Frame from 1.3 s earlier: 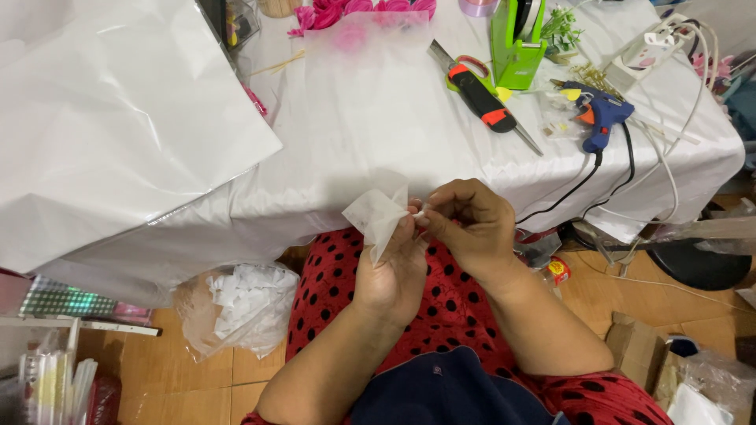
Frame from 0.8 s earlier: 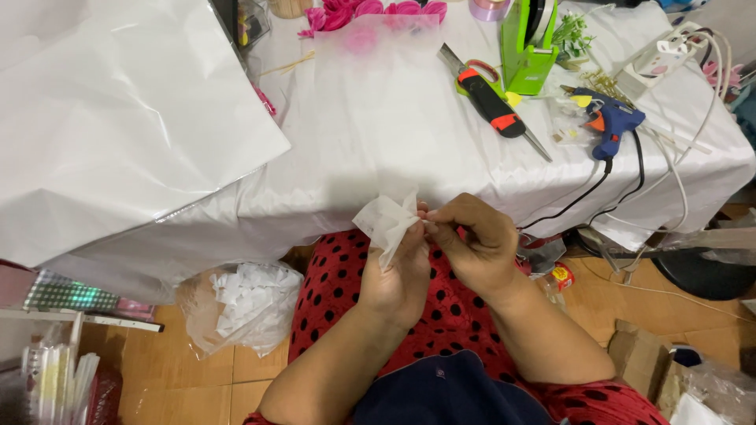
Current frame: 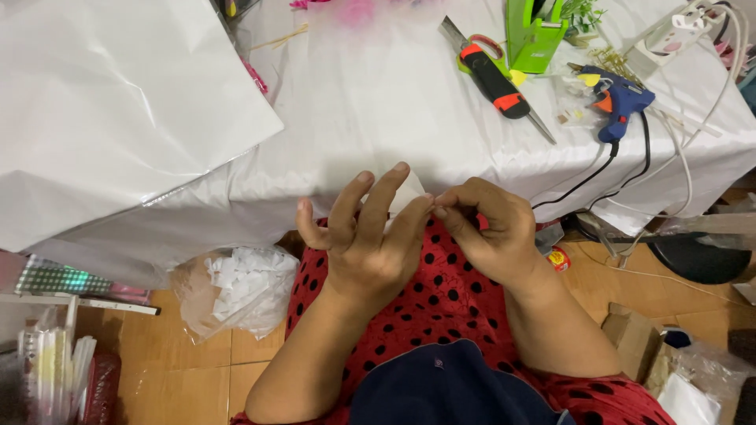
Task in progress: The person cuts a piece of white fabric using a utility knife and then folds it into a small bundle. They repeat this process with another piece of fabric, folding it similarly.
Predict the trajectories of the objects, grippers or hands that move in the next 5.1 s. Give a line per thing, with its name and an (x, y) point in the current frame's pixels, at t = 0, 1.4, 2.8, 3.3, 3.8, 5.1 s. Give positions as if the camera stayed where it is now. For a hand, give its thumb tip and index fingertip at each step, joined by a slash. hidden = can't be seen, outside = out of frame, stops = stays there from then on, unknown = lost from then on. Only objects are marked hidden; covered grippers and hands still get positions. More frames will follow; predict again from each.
white fabric piece: (405, 192) (413, 254) (415, 200) (414, 234) (410, 238) (415, 216)
left hand: (423, 195)/(423, 207) (436, 253)/(433, 252) (430, 208)/(426, 219) (418, 233)/(421, 233) (427, 235)/(430, 236) (461, 216)/(456, 216)
right hand: (439, 206)/(439, 205) (447, 252)/(429, 239) (444, 218)/(448, 216) (443, 237)/(441, 212) (443, 242)/(429, 211) (459, 214)/(463, 216)

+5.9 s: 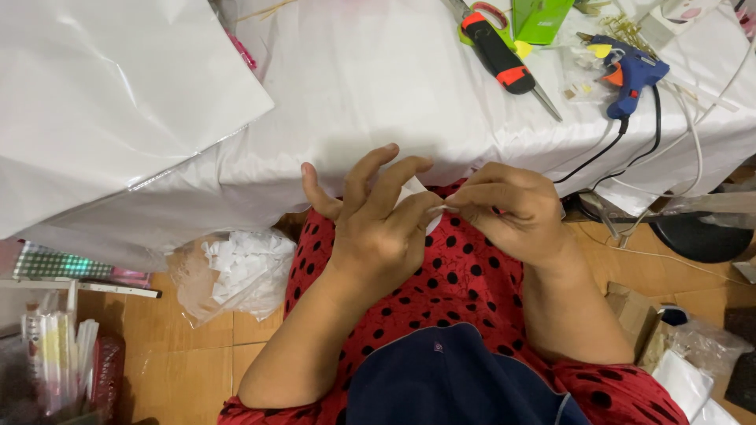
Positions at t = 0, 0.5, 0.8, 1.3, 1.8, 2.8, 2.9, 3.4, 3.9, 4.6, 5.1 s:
white fabric piece: (421, 201) (435, 224) (424, 239) (424, 245) (469, 200) (402, 217) (400, 213) (399, 197) (441, 170) (434, 189) (422, 186)
left hand: (425, 195)/(431, 211) (439, 208)/(435, 211) (435, 222)/(437, 220) (432, 224)/(440, 229) (394, 186)/(383, 140) (415, 195)/(429, 200) (420, 190)/(422, 200) (425, 201)/(420, 206) (367, 200)/(409, 222) (393, 199)/(403, 195) (384, 188)/(389, 170)
right hand: (454, 205)/(449, 198) (454, 208)/(455, 198) (448, 214)/(440, 199) (439, 216)/(439, 215) (479, 183)/(468, 178) (432, 210)/(435, 192) (430, 202)/(435, 184) (443, 188)/(435, 185) (485, 179)/(461, 195) (461, 187)/(457, 186) (457, 188)/(444, 186)

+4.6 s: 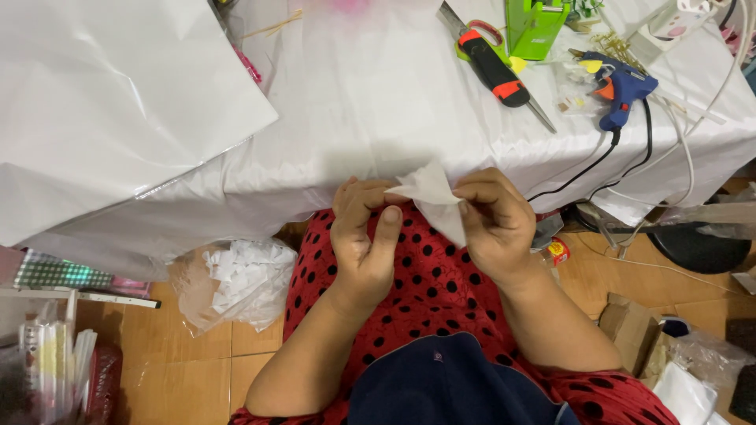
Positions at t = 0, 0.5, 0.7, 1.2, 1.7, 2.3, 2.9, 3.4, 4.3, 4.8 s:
white fabric piece: (433, 198) (422, 195) (417, 200) (403, 201) (411, 199) (358, 203) (344, 188) (331, 158) hidden hidden
white fabric piece: hidden hidden hidden hidden hidden hidden hidden hidden (416, 154) (406, 168)
left hand: (394, 207)/(403, 203) (385, 197)/(390, 179) (389, 199)/(382, 170) (393, 205)/(382, 176) (390, 202)/(387, 187) (340, 202)/(328, 182) (322, 181)/(320, 162) (307, 156)/(304, 141) (428, 223)/(436, 220) (385, 188)/(416, 197)
right hand: (459, 197)/(456, 195) (455, 197)/(443, 195) (445, 197)/(425, 200) (426, 190)/(406, 176) (432, 198)/(438, 163) (379, 207)/(371, 193) (363, 196)/(366, 186) (359, 163)/(354, 151) (391, 149)/(392, 109) (393, 145)/(395, 141)

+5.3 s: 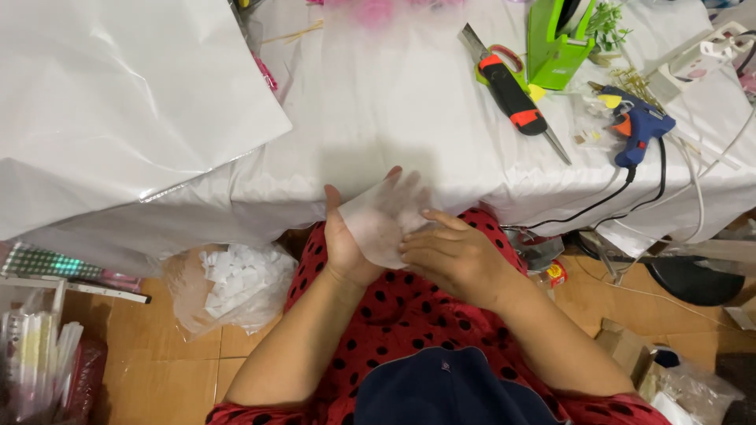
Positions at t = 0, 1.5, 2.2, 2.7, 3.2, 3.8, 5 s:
white fabric piece: (387, 221) (423, 214) (439, 212) (418, 218) (432, 214) (439, 243) (485, 196)
left hand: (323, 185)/(398, 165) (411, 214)/(405, 200) (432, 227)/(418, 209) (424, 227)/(414, 213) (437, 229)/(407, 195) (450, 262)/(426, 232) unknown
right hand: (403, 265)/(403, 260) (430, 241)/(427, 220) (439, 224)/(448, 208) (431, 240)/(440, 233) (434, 232)/(441, 213) (444, 264)/(456, 255) (479, 224)/(476, 208)

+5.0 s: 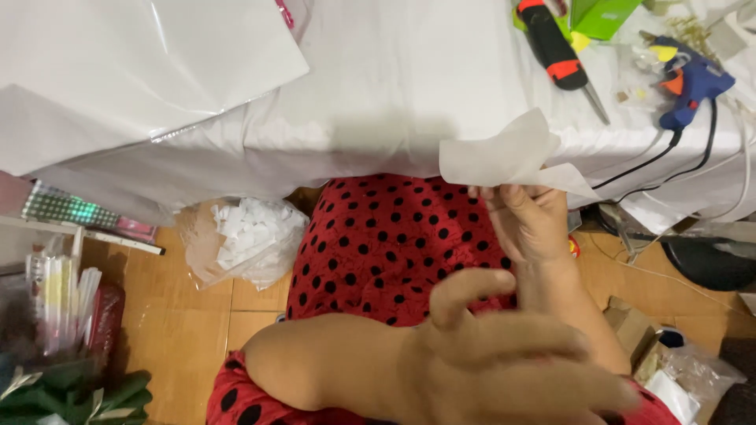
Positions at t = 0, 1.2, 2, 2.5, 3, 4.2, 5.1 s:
white fabric piece: (510, 157) (471, 231) (465, 219) (443, 177) (476, 199) (437, 184) (454, 183)
right hand: (502, 186)/(500, 170) (468, 216)/(479, 194) (461, 211)/(479, 193) (465, 198)/(465, 191) (482, 203)/(476, 205) (458, 201)/(466, 185) (478, 196)/(472, 194)

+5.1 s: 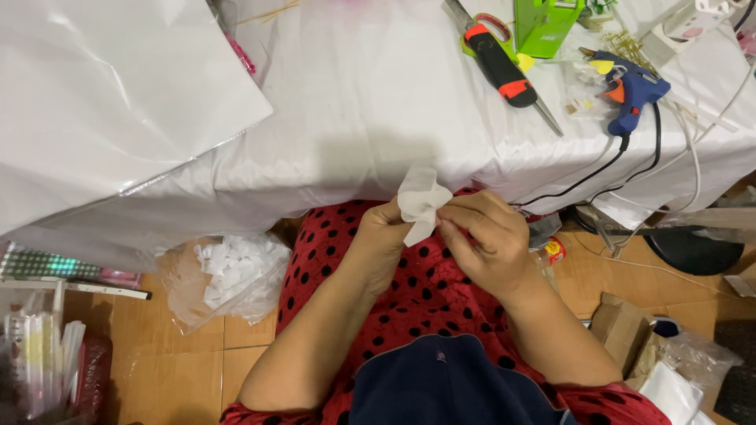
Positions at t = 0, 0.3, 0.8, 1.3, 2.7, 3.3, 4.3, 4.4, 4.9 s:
white fabric piece: (421, 202) (411, 210) (405, 209) (385, 197) (373, 194) (368, 180) (392, 212) (394, 215) (396, 207)
left hand: (438, 220)/(434, 200) (439, 227)/(436, 204) (423, 210)/(417, 213) (407, 187)/(406, 189) (409, 194)/(394, 193) (402, 171)/(406, 173) (434, 202)/(435, 194) (437, 208)/(436, 190) (429, 207)/(433, 194)
right hand: (441, 214)/(436, 213) (435, 222)/(438, 222) (437, 208)/(433, 206) outside/(575, 5) (542, 24)/(537, 32) (404, 204)/(410, 204) (431, 205)/(451, 178) (431, 215)/(469, 144) (435, 224)/(440, 203)

